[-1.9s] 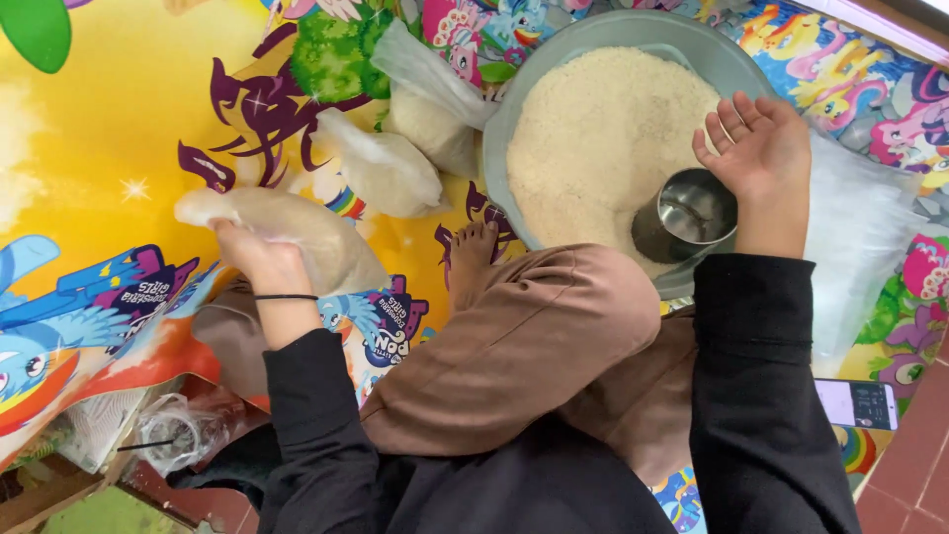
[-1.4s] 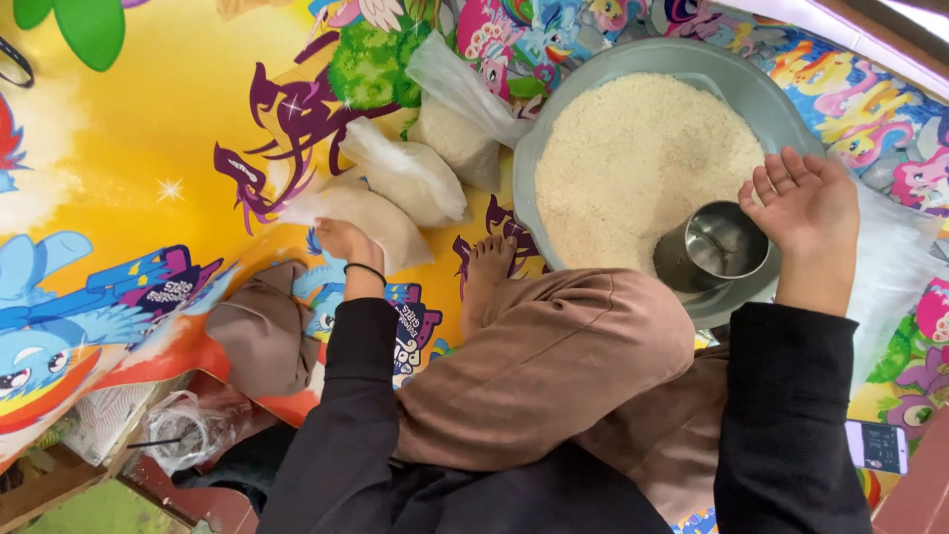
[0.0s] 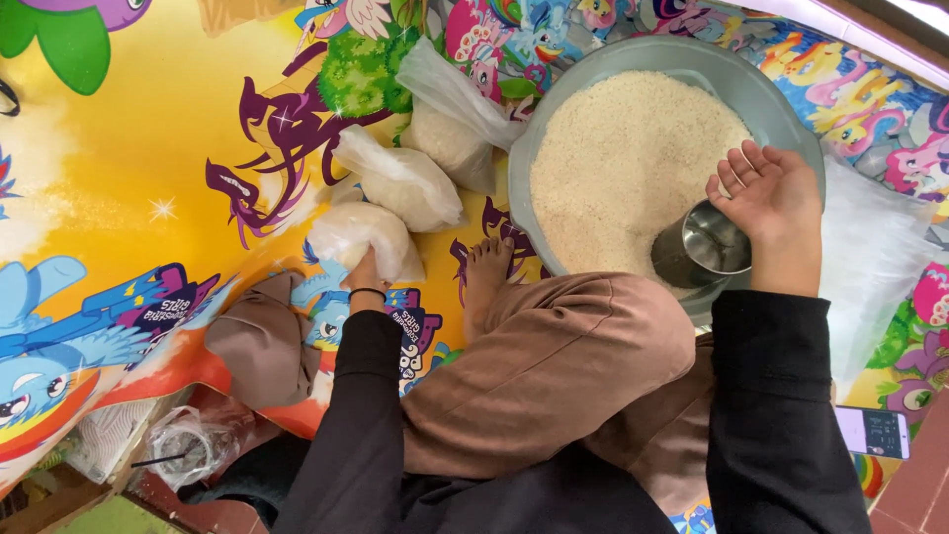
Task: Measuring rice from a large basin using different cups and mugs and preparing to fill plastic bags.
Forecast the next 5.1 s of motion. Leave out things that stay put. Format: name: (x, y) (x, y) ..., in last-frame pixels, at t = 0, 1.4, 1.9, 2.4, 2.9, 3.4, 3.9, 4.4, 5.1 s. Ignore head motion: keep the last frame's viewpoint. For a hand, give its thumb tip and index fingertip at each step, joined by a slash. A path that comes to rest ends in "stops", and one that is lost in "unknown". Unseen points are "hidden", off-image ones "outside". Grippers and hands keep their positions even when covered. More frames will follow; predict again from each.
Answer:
clear plastic bag of rice: (360, 237) (383, 240) (390, 199) (390, 199) hidden hidden hidden hidden hidden
steel measuring cup: (704, 243) (704, 243) (704, 243) (719, 245) (715, 203) (620, 142) (609, 162) stops
dark gray pipe: hidden (758, 339) (758, 339) (758, 339) (758, 339) (753, 340) (840, 364) (825, 363) (793, 348)
left hand: (368, 235)/(352, 271) (382, 186)/(363, 198) (722, 108)/(707, 94) (690, 223)/(674, 200) (665, 199)/(658, 205) (574, 140)/(565, 127) (565, 163)/(565, 143) (573, 175)/(566, 145) (569, 170)/(558, 140)
right hand: (767, 151)/(749, 144) (821, 195)/(806, 192) (813, 236)/(790, 237) (794, 245)/(772, 253) (825, 288)/(818, 294) (754, 360)/(763, 375) (875, 390)/(878, 435) (793, 377)/(809, 391) (695, 347)/(708, 354)

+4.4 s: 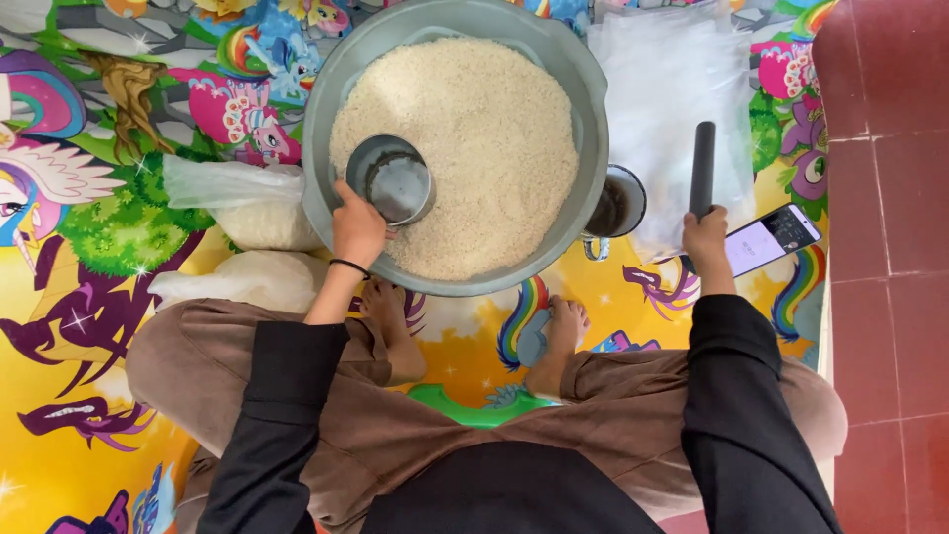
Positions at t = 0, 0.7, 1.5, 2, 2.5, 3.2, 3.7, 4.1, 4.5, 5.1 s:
steel measuring cup: (390, 181) (386, 178) (386, 174) (330, 97) (311, 64) (303, 60) (305, 68) (314, 86) stops
dark gray pipe: (701, 181) (648, 195) stops
green and white enamel mug: (614, 203) (614, 204) (719, 113) (566, 66) (492, 43) (438, 84) (447, 92) (487, 48) (545, 118) (552, 118)
left hand: (369, 207)/(342, 186) (362, 206)/(333, 186) (355, 201)/(344, 195) (288, 132)/(264, 99) (278, 111)/(249, 77) (268, 104)/(243, 79) (270, 113)/(243, 88) (275, 124)/(248, 100) stops
right hand: (689, 209)/(710, 208) (591, 254)/(612, 244) (728, 122)/(720, 138) (548, 112)/(567, 118) (511, 113)/(512, 113) (460, 157)/(461, 162) (526, 138)/(529, 148) (552, 105)/(553, 115) (565, 194)/(557, 206) (575, 200)/(568, 208)

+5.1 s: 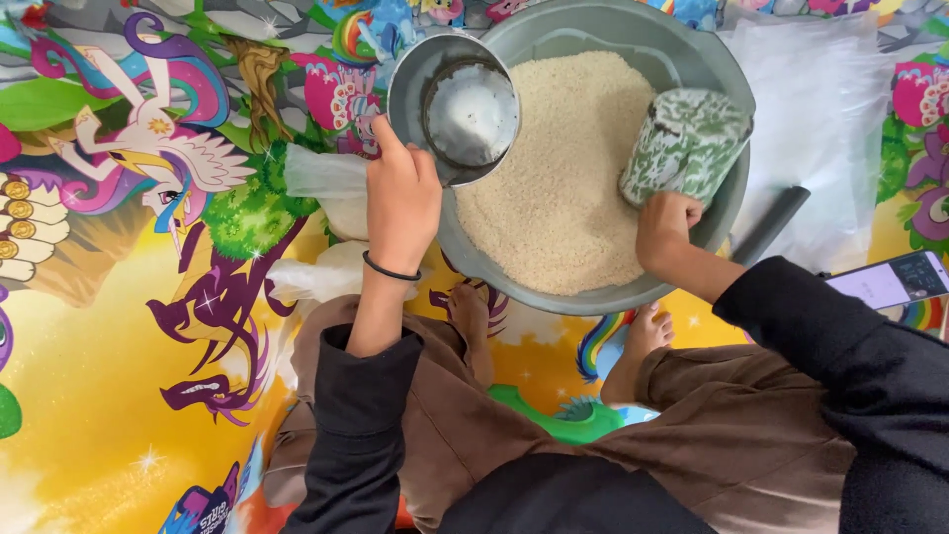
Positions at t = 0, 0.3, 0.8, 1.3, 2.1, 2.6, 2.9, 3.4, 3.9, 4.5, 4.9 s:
steel measuring cup: (452, 110) (446, 105) (428, 97) (421, 80) (402, 69) (406, 76) (424, 75) (424, 76) (449, 79) (506, 163) (529, 202)
green and white enamel mug: (684, 148) (656, 203) (583, 63) (498, 153) (508, 165) (571, 223) (552, 186) (581, 246) (615, 82) (599, 71) (619, 81)
left hand: (407, 144)/(384, 113) (400, 143)/(377, 111) (378, 138)/(356, 109) (369, 129)/(345, 100) (366, 124)/(348, 101) (369, 129)/(351, 106) (382, 125)/(366, 101) (386, 124)/(368, 103) (409, 125)/(389, 98) (458, 168)/(449, 132) (490, 205)/(481, 175)
right hand: (677, 228)/(668, 236) (635, 233)/(641, 248) (592, 140)/(583, 152) (532, 194)/(537, 208) (572, 183)/(573, 182) (652, 209)/(639, 201) (633, 187)/(609, 167) (663, 197)/(658, 206) (673, 125)/(671, 126) (613, 138)/(636, 113) (644, 114)/(660, 106)

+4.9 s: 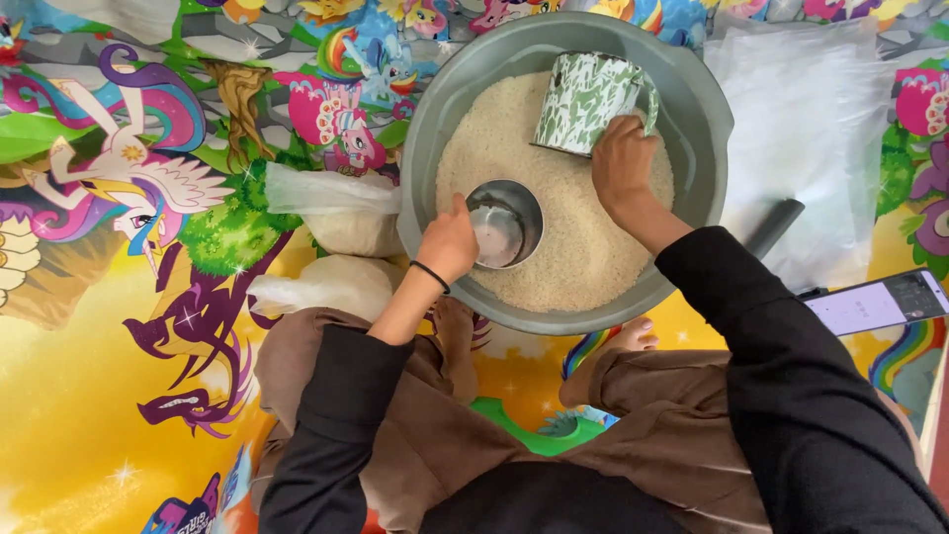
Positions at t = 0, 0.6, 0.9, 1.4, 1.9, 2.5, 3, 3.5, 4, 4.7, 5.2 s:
steel measuring cup: (501, 224) (512, 236) (516, 234) (496, 206) (462, 169) (491, 219) (492, 217) (495, 225) (509, 264) stops
green and white enamel mug: (589, 104) (588, 158) (590, 162) (590, 162) (604, 153) (617, 127) (636, 117) (588, 142) (568, 116) (520, 118) (531, 116)
left hand: (462, 227)/(454, 197) (483, 255)/(462, 229) (492, 254)/(465, 233) (458, 222)/(432, 189) (410, 181)/(392, 152) (452, 220)/(434, 195) (451, 213)/(434, 186) (468, 205)/(441, 191) (488, 145)/(497, 155) (440, 88)/(505, 81) (440, 96)/(497, 91)
right hand: (614, 136)/(630, 129) (607, 199)/(614, 199) (597, 206)/(611, 213) (620, 185)/(619, 201) (618, 199)/(604, 213) (632, 184)/(613, 200) (657, 172)/(642, 195) (632, 169)/(632, 190) (619, 151)/(612, 174) (586, 150)/(589, 169) (628, 83)/(573, 125)

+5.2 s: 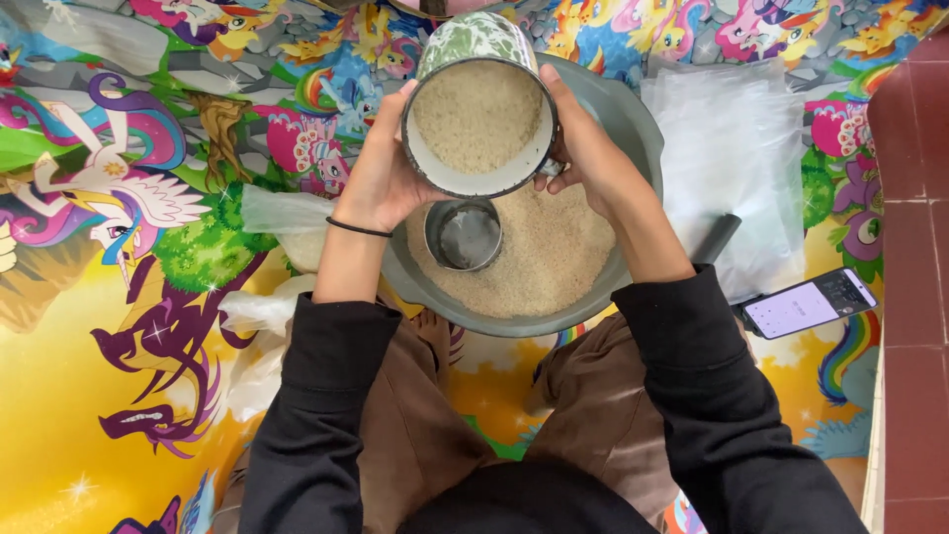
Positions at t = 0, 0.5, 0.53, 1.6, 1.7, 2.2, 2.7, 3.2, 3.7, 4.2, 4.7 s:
left hand: (399, 88)/(451, 93) (406, 94)/(446, 90) (407, 93)/(446, 89) (412, 96)/(428, 60) (413, 96)/(425, 61) (412, 98)/(416, 57) (410, 98)/(413, 52) (407, 98)/(408, 52) stops
right hand: (548, 72)/(516, 121) (530, 78)/(500, 131) (528, 78)/(500, 132) (526, 85)/(512, 122) (523, 86)/(513, 123) (526, 87)/(512, 107) (526, 87)/(511, 106) (525, 90)/(513, 97) (524, 88)/(513, 100) (526, 91)/(515, 86) (528, 90)/(514, 86)

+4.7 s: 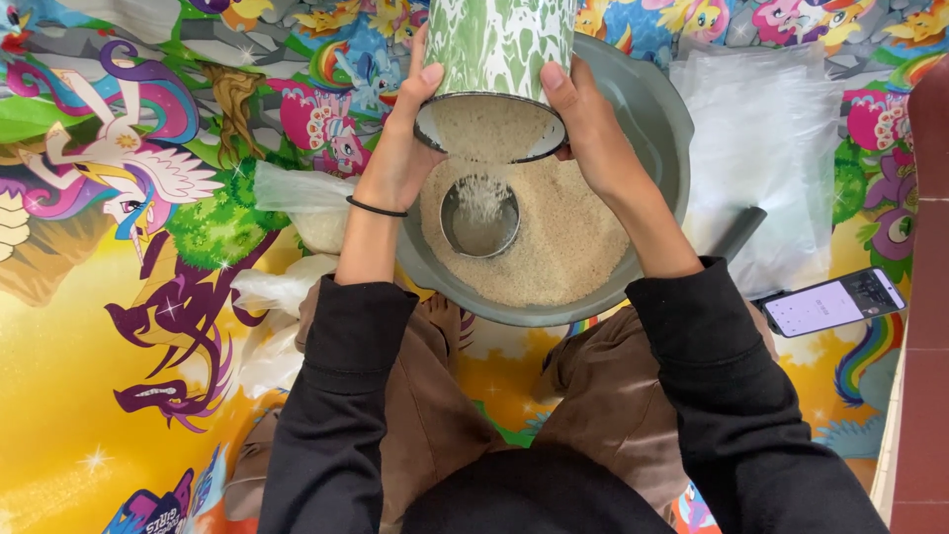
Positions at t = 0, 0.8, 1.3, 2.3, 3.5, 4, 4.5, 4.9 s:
right hand: (555, 70)/(537, 67) (554, 71)/(538, 57) (555, 73)/(542, 51) (552, 77)/(542, 47) (554, 78)/(544, 45) (553, 80)/(547, 42) (554, 81)/(551, 36) (554, 83)/(554, 35)

